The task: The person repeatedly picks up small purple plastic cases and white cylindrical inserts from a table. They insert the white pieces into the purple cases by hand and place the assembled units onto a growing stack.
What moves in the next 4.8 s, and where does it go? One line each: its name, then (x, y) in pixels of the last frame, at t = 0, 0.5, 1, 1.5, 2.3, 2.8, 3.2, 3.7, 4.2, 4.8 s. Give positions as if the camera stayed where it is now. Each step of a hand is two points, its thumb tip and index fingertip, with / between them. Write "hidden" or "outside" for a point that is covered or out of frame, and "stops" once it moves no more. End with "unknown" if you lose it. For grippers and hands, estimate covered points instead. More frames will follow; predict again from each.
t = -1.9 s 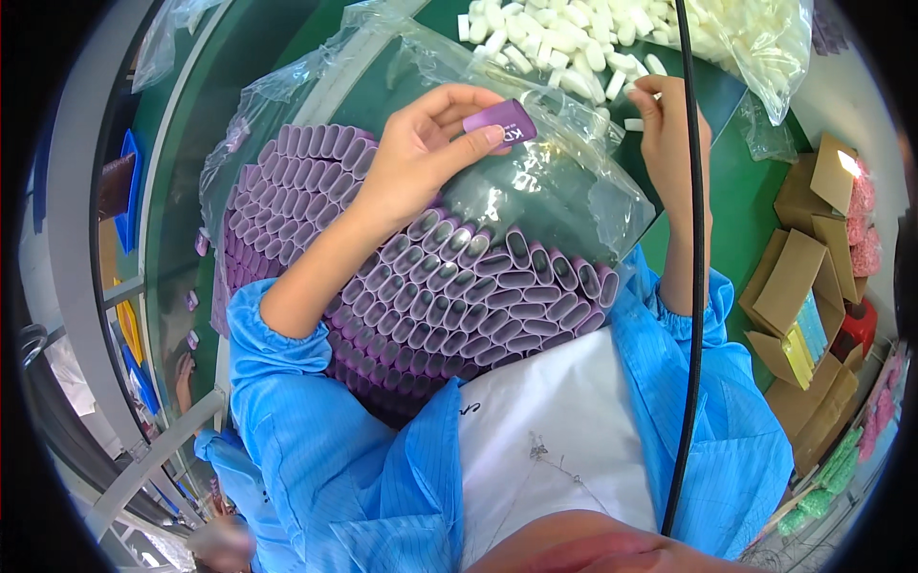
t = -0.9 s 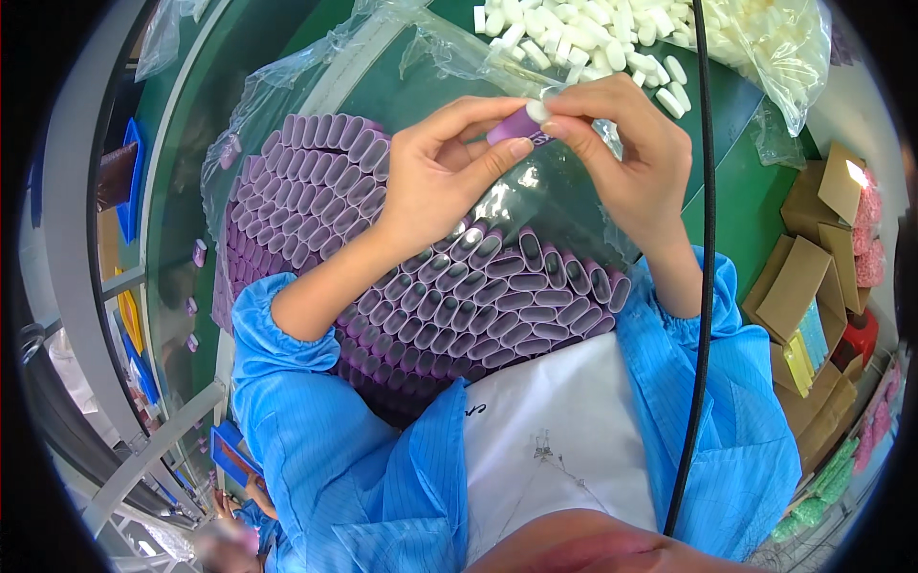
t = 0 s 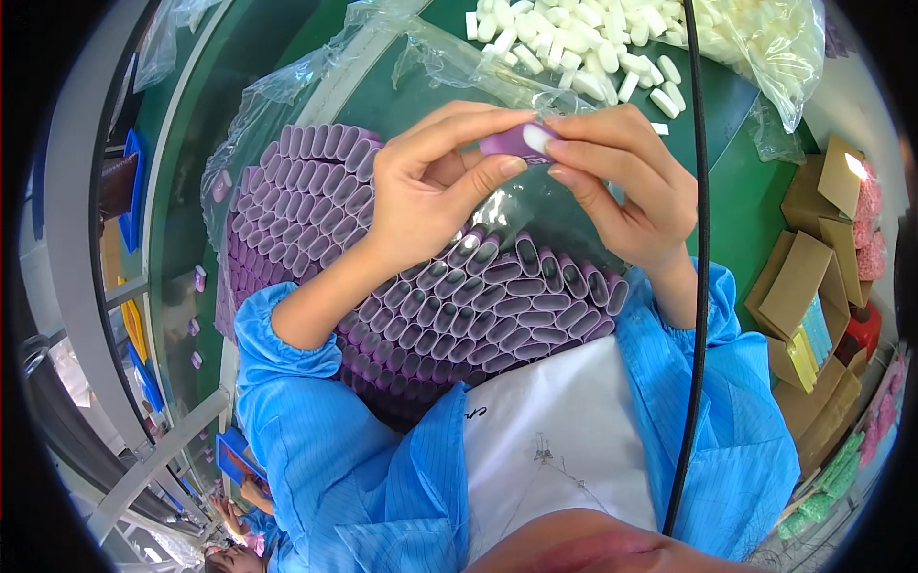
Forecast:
purple plastic case: (516, 143) (290, 21) (295, 57) hidden hidden hidden hidden hidden hidden hidden
purple plastic case: hidden hidden hidden hidden hidden (550, 185) (538, 158) (525, 173) (518, 163) (519, 159)
white insert: hidden hidden (654, 136) (651, 133) (696, 251) (617, 244) (639, 232) (563, 180) (559, 167) (546, 153)
left hand: (516, 168)/(527, 115) (289, 34)/(289, 19) (441, 100)/(446, 82) (579, 276)/(598, 262) (592, 278)/(612, 268) (525, 175)/(562, 157) (517, 159)/(539, 123) (529, 194)/(544, 146) (526, 185)/(534, 134) (519, 172)/(528, 123)
right hand: (548, 169)/(551, 139) (655, 121)/(661, 103) (649, 145)/(659, 126) (644, 139)/(649, 124) (685, 247)/(702, 231) (603, 249)/(615, 225) (613, 241)/(636, 216) (568, 197)/(578, 176) (570, 192)/(576, 173) (560, 196)/(562, 171)

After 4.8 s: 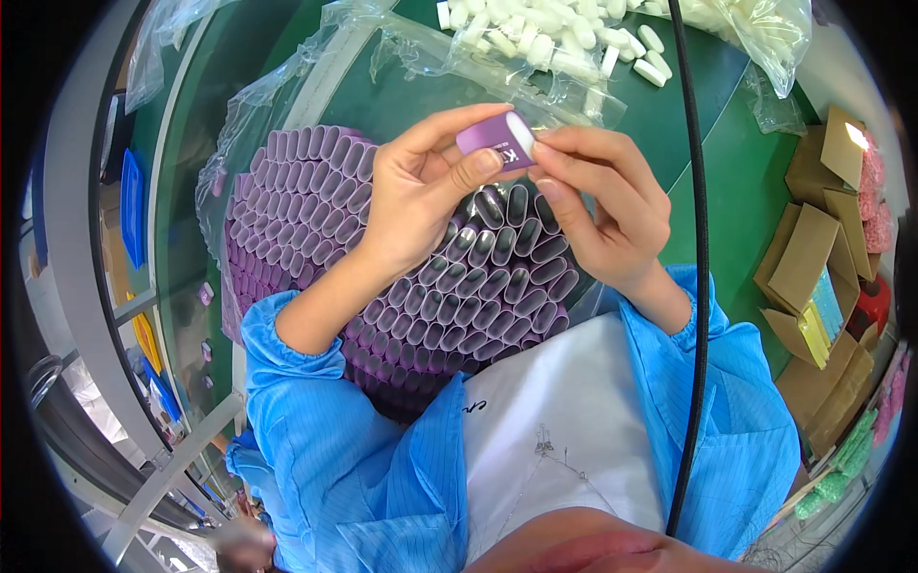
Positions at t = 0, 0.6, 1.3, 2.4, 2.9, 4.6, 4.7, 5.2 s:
purple plastic case: (493, 143) (251, 91) hidden hidden hidden hidden hidden hidden
purple plastic case: (546, 213) (546, 213) (548, 213) (542, 118) (537, 116) hidden hidden hidden
white insert: hidden (634, 64) (650, 77) (586, 117) (582, 118) hidden hidden hidden
purple plastic case: (574, 225) (574, 225) (574, 225) (574, 225) (574, 225) (583, 236) (581, 241) (574, 124)
white insert: hidden hidden hidden (673, 65) (673, 65) (649, 81) (648, 81) (630, 134)
left hand: (494, 156)/(501, 106) (246, 75)/(245, 72) (536, 204)/(554, 191) (543, 139)/(549, 89) (540, 139)/(545, 88) (536, 206)/(570, 197) (547, 232)/(584, 228) (556, 154)/(563, 102)
right hand: (539, 178)/(536, 152) (645, 73)/(653, 68) (648, 84)/(652, 64) (586, 137)/(595, 116) (590, 137)/(598, 111) (659, 90)/(661, 81) (656, 91)/(660, 84) (640, 151)/(648, 130)

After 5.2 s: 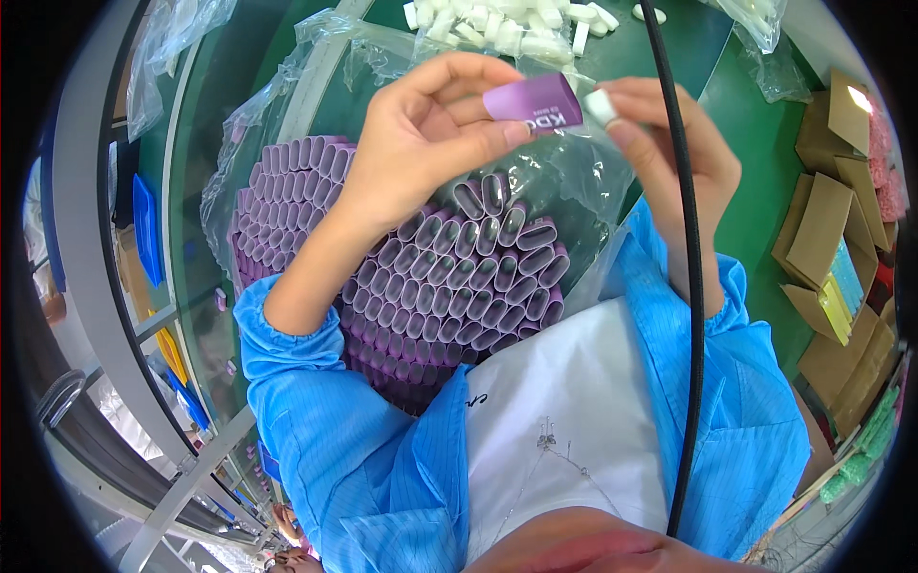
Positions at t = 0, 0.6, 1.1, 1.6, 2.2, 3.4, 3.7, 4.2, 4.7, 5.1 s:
purple plastic case: (532, 105) (530, 122) (530, 118) (534, 126) hidden hidden hidden hidden hidden hidden
white insert: (600, 107) (572, 112) (566, 104) hidden hidden hidden hidden hidden hidden hidden
purple plastic case: (492, 193) (492, 193) (492, 193) (492, 193) (492, 193) (517, 126) (509, 125) (515, 131) (278, 19) hidden
left hand: (521, 137)/(525, 84) (521, 150)/(528, 96) (514, 143)/(520, 85) (522, 151)/(528, 87) (225, 127)/(217, 118) (507, 143)/(512, 99) (502, 141)/(503, 96) (502, 144)/(504, 100) (254, 45)/(254, 36) (241, 84)/(232, 78)
right hand: (613, 124)/(617, 101) (574, 139)/(578, 106) (575, 136)/(580, 104) (554, 146)/(570, 87) (614, 18)/(617, 12) (560, 135)/(566, 112) (558, 143)/(558, 122) (555, 158)/(563, 129) (655, 73)/(666, 53) (604, 102)/(606, 89)

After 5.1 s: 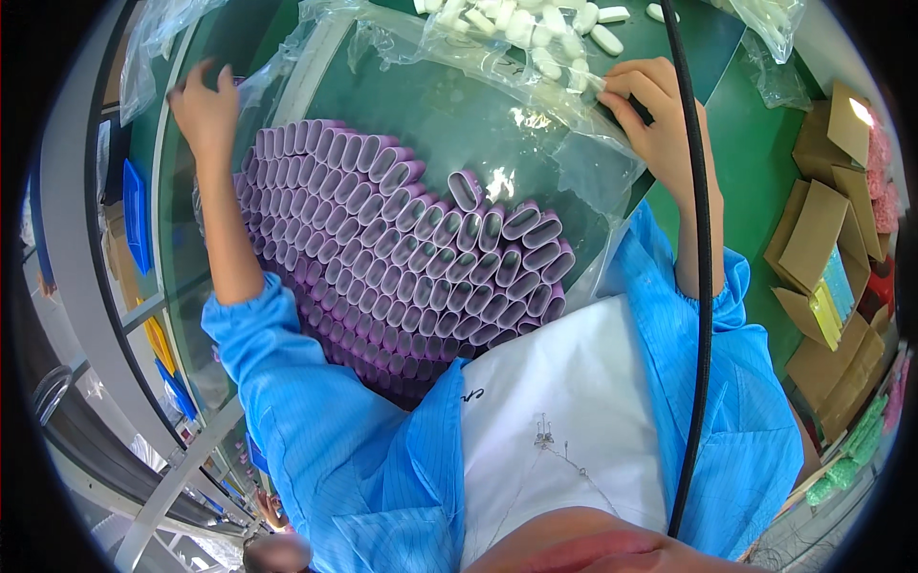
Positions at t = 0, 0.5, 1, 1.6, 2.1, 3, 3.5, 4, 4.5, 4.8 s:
purple plastic case: (465, 189) (481, 169) (528, 108) (536, 114) (539, 118) hidden hidden hidden hidden hidden
white insert: (598, 85) (637, 63) (576, 99) (581, 104) hidden hidden hidden hidden hidden hidden
purple plastic case: (521, 219) (521, 219) (521, 219) (521, 219) (521, 219) (521, 219) (532, 191) (577, 156) (517, 112) (529, 128)
white insert: hidden hidden hidden hidden hidden (624, 38) (628, 77) (595, 96) (567, 129) (566, 124)
left hand: (241, 59)/(232, 53) (459, 176)/(489, 153) (517, 132)/(522, 81) (524, 142)/(526, 87) (527, 147)/(531, 85) (300, 70)/(282, 47) (511, 202)/(522, 170) (579, 171)/(583, 127) (534, 128)/(531, 79) (546, 154)/(542, 106)
right hand: (617, 99)/(620, 86) (641, 82)/(649, 71) (576, 121)/(585, 97) (585, 126)/(588, 101) (565, 140)/(575, 98) (622, 48)/(631, 34) (631, 99)/(641, 83) (600, 114)/(615, 97) (576, 146)/(589, 127) (567, 146)/(580, 127)

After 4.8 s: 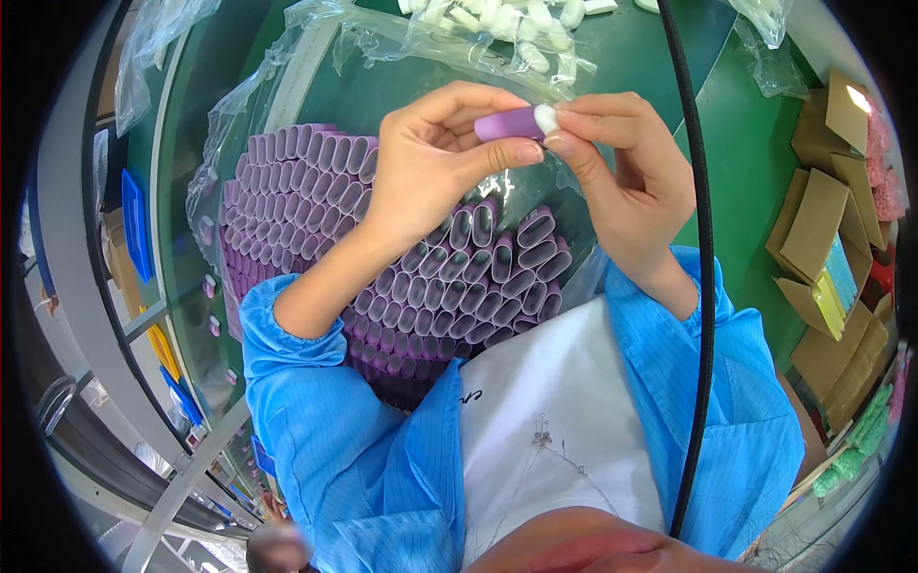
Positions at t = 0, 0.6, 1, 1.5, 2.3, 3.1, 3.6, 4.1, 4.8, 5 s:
purple plastic case: (509, 126) (503, 127) (501, 128) (464, 115) hidden hidden hidden hidden hidden hidden
white insert: (546, 119) (542, 124) (538, 124) (499, 117) hidden hidden hidden hidden hidden hidden
purple plastic case: hidden hidden hidden hidden hidden (508, 110) (511, 116) (514, 122) (428, 65) (195, 85)
white insert: hidden hidden hidden hidden hidden (548, 100) (551, 109) (551, 112) (458, 55) hidden
left hand: (529, 151)/(521, 103) (524, 157)/(516, 105) (522, 158)/(515, 104) (452, 130)/(450, 80) (456, 128)/(456, 99) (500, 111)/(509, 78) (510, 135)/(512, 89) (508, 133)/(513, 88) (388, 64)/(391, 33) (192, 88)/(193, 85)
right hand: (549, 142)/(560, 122) (553, 146)/(558, 125) (550, 158)/(555, 129) (578, 136)/(589, 93) (610, 54)/(611, 39) (554, 125)/(568, 104) (554, 129)/(560, 109) (561, 140)/(568, 113) (613, 108)/(620, 64) (622, 38)/(623, 15)

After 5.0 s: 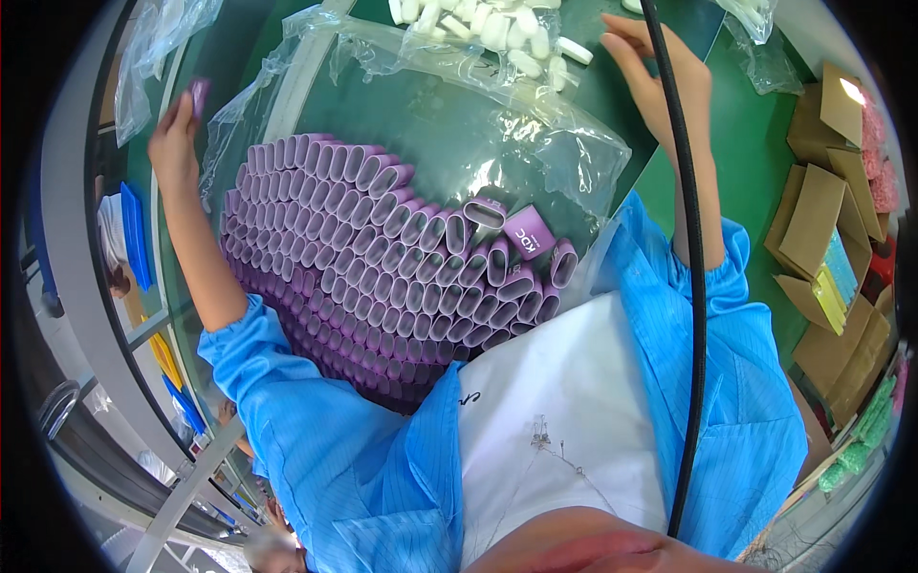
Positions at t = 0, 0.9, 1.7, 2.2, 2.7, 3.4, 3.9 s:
purple plastic case: (485, 213) (484, 231) (504, 115) (514, 126) (521, 127) (188, 138) hidden
white insert: hidden (596, 52) (551, 112) (555, 115) (555, 111) hidden hidden
left hand: (195, 99)/(196, 96) (479, 252)/(500, 221) (486, 126)/(496, 84) (502, 149)/(511, 101) (500, 142)/(515, 96) (182, 145)/(185, 137) (322, 121)/(334, 91)
right hand: (608, 43)/(609, 20) (605, 67)/(615, 60) (553, 134)/(562, 109) (552, 139)/(559, 110) (559, 129)/(571, 107) (639, 11)/outside (642, 21)/(648, 19)

